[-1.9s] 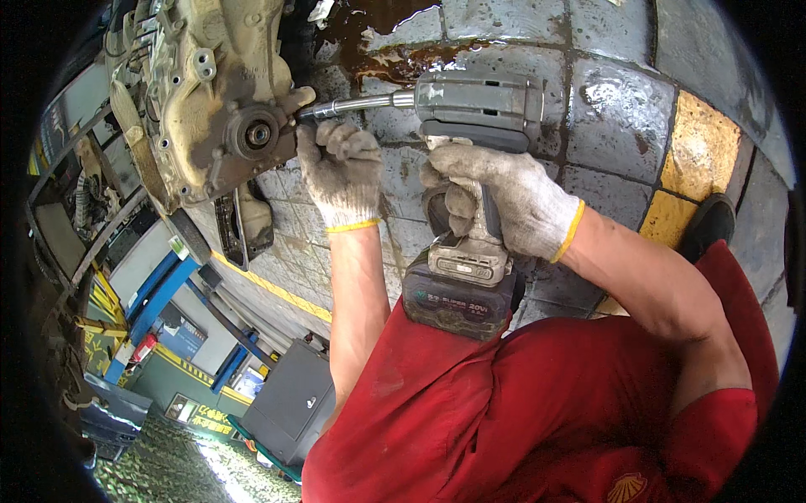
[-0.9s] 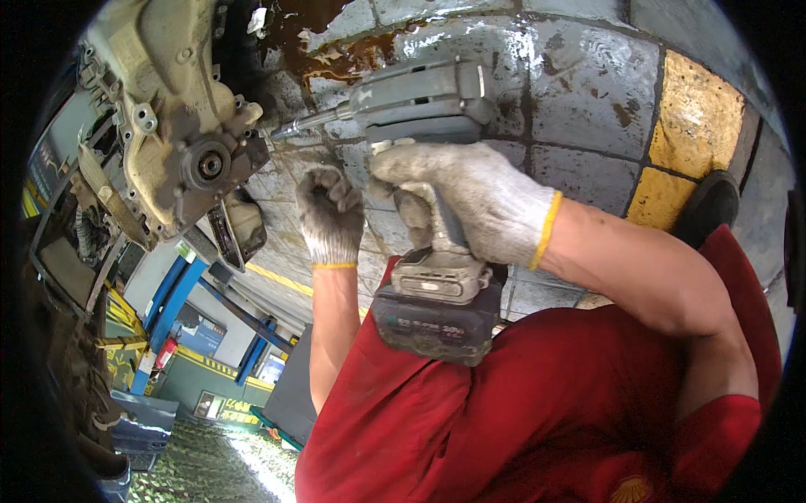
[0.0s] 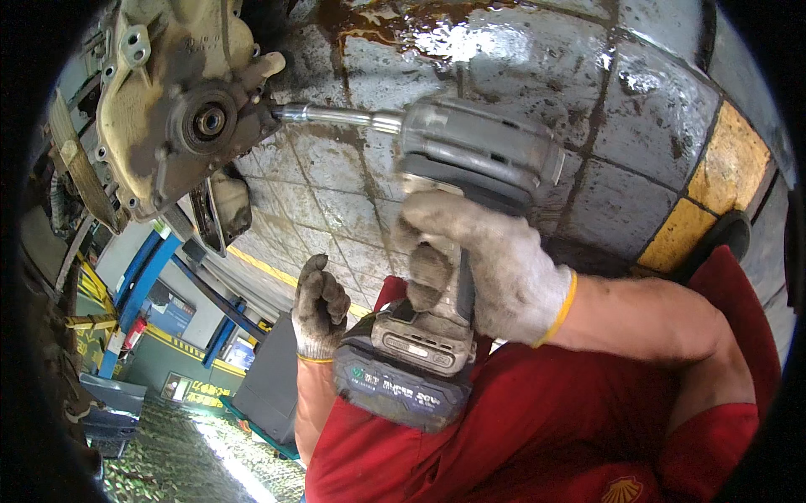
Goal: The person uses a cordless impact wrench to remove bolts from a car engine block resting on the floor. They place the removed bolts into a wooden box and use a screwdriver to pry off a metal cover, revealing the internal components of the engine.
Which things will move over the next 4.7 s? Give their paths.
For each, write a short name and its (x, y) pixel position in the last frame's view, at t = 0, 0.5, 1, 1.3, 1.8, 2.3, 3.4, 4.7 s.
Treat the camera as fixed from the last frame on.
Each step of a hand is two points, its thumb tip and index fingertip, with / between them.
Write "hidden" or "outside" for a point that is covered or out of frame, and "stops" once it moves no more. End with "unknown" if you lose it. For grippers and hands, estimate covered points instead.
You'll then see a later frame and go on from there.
cordless impact wrench: (463, 201) (470, 201) (490, 175) (492, 143) (551, 124) hidden hidden outside
left hand: (312, 274)/(324, 260) (276, 251)/(304, 263) (289, 123)/(303, 141) (290, 111)/(311, 126) (326, 91)/(347, 111) (235, 23)/outside unknown
right hand: (412, 212)/(405, 213) (413, 214)/(419, 232) (451, 168)/(441, 171) (459, 143)/(449, 141) (499, 127)/(489, 137) unknown

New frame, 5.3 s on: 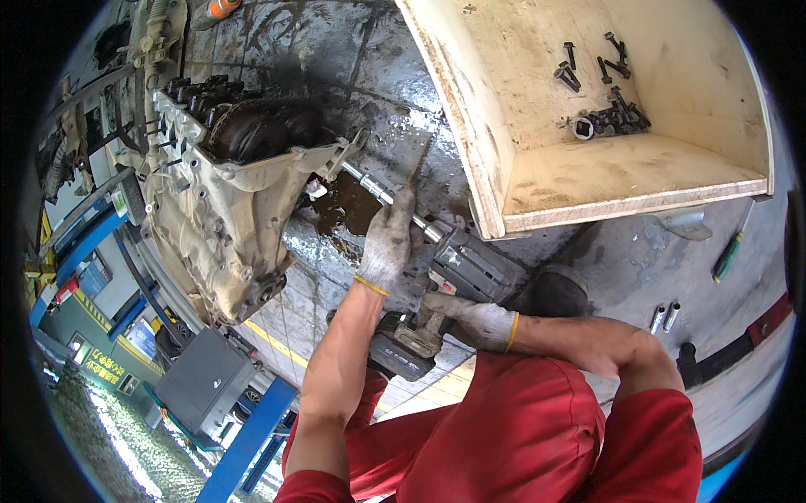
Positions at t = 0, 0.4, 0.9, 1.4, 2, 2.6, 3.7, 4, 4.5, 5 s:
cordless impact wrench: (461, 284) (463, 280) (472, 281) (497, 291) (477, 278) (471, 280) (469, 286) (473, 277) (490, 291) (523, 307)
metal engine bracket: (350, 150) (350, 150) (350, 150) (350, 150) (350, 150) (350, 150) (350, 152) (351, 147) (351, 166) (266, 184)
left hand: (404, 191)/(414, 205) (403, 187)/(416, 209) (366, 170)/(378, 181) (351, 175)/(361, 179) (334, 218)/(346, 211) (349, 178)/(362, 191) (331, 160)/(348, 182) (327, 164)/(350, 177) (339, 182)/(361, 187) (229, 238)/(269, 233)
right hand: (430, 304)/(411, 306) (427, 299)/(418, 300) (440, 300)/(429, 306) (472, 312)/(462, 309) (454, 312)/(444, 320) (436, 301)/(438, 311) (442, 304)/(435, 310) (444, 303)/(437, 308) (464, 311)/(457, 310) (482, 348)/(474, 325)

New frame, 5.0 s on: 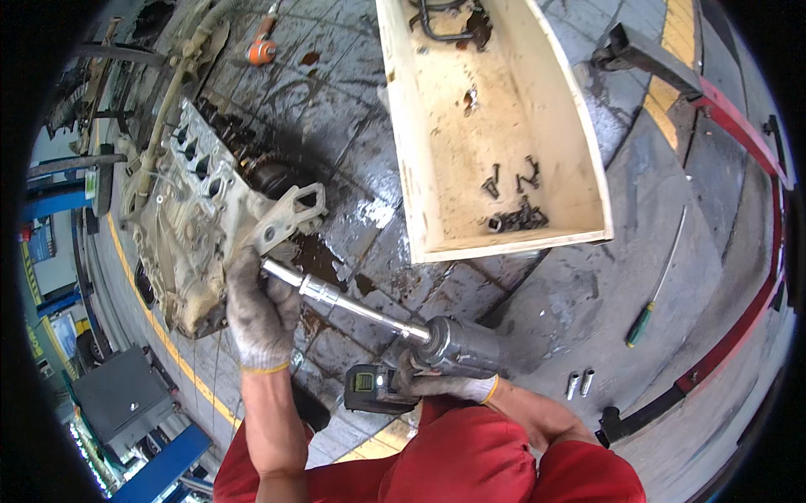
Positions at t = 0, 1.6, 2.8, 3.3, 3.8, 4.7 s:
cordless impact wrench: (447, 358) (609, 335) (605, 328) (600, 335) (489, 368) (407, 388)
metal engine bracket: (288, 215) (495, 90) (503, 88) (486, 89) (486, 89) hidden
left hand: (243, 243)/(272, 252) (475, 103)/(464, 96) (462, 97)/(475, 87) (510, 41)/(518, 34) (224, 303)/(235, 284) (322, 371)/(338, 344)
right hand: (411, 389)/(405, 370) (591, 359)/(595, 335) (588, 355)/(587, 333) (583, 357)/(582, 345) (465, 411)/(475, 387) (382, 404)/(388, 374)

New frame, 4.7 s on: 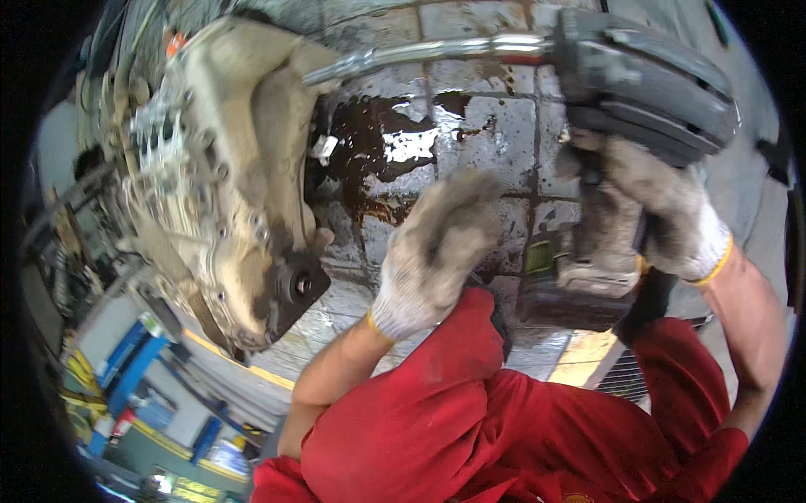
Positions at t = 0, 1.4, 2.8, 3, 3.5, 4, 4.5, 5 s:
cordless impact wrench: (630, 138) (491, 155) (469, 107) (465, 108) (483, 113) (483, 102) (488, 108) (491, 100)
left hand: (483, 237)/(476, 179) (351, 231)/(331, 227) (415, 221)/(389, 206) (416, 222)/(389, 204) (425, 203)/(409, 182) (328, 99)/(339, 105) (320, 97)/(331, 88) (324, 87)/(330, 90)
right hand: (617, 201)/(585, 148) (484, 169)/(468, 158) (438, 117)/(425, 131) (434, 126)/(424, 142) (446, 115)/(445, 146) (461, 99)/(452, 111) (464, 98)/(465, 112) (469, 92)/(464, 110)

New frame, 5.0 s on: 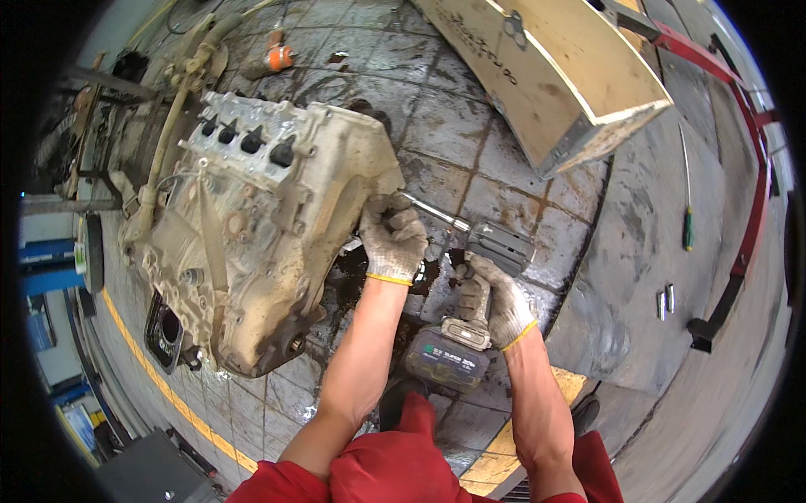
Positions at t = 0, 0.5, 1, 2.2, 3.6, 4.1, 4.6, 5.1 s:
cordless impact wrench: (491, 270) (521, 290) (648, 372) (699, 210) (708, 209) stops
chrome deep socket: (661, 304) (661, 304) (661, 304) (661, 304) (661, 304) (640, 289) (639, 311) (663, 339)
left hand: (379, 196)/(383, 201) (417, 219)/(419, 222) (484, 236)/(490, 227) (531, 50)/(522, 43) (468, 66)/(473, 39) (564, 361)/(577, 327) (623, 327)/(627, 299) (624, 346)/(647, 338)
right hand: (477, 257)/(467, 268) (520, 275)/(506, 287) (627, 382)/(630, 356) (676, 192)/(677, 193) (681, 242)/(698, 234) (640, 296)/(632, 287) (670, 283)/(663, 255) (688, 207)/(693, 203)

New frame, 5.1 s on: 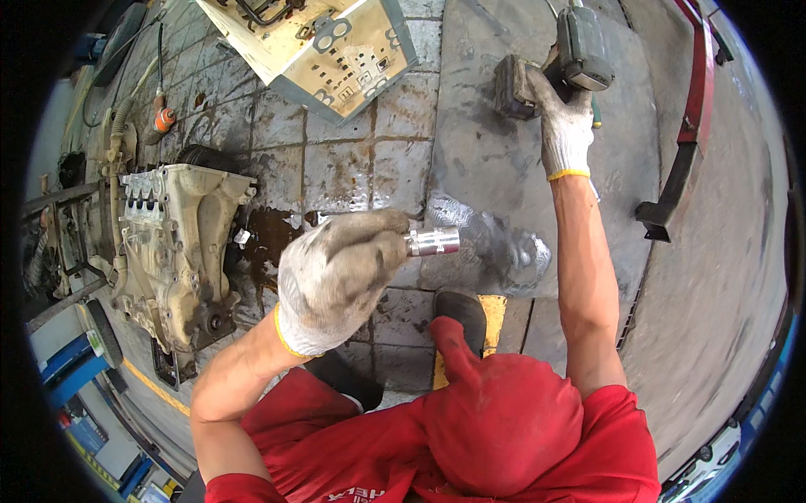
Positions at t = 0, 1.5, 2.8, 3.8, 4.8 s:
cordless impact wrench: (567, 63) (547, 66) stops
chrome deep socket: (432, 241) (409, 268) hidden hidden hidden
left hand: (392, 260)/(400, 246) (417, 285)/(402, 257) (327, 373)/(330, 349) (164, 450)/(155, 419) (188, 465)/(193, 459)
right hand: (533, 73)/(555, 68) (415, 258)/(404, 259) (359, 176)/(352, 174) unknown

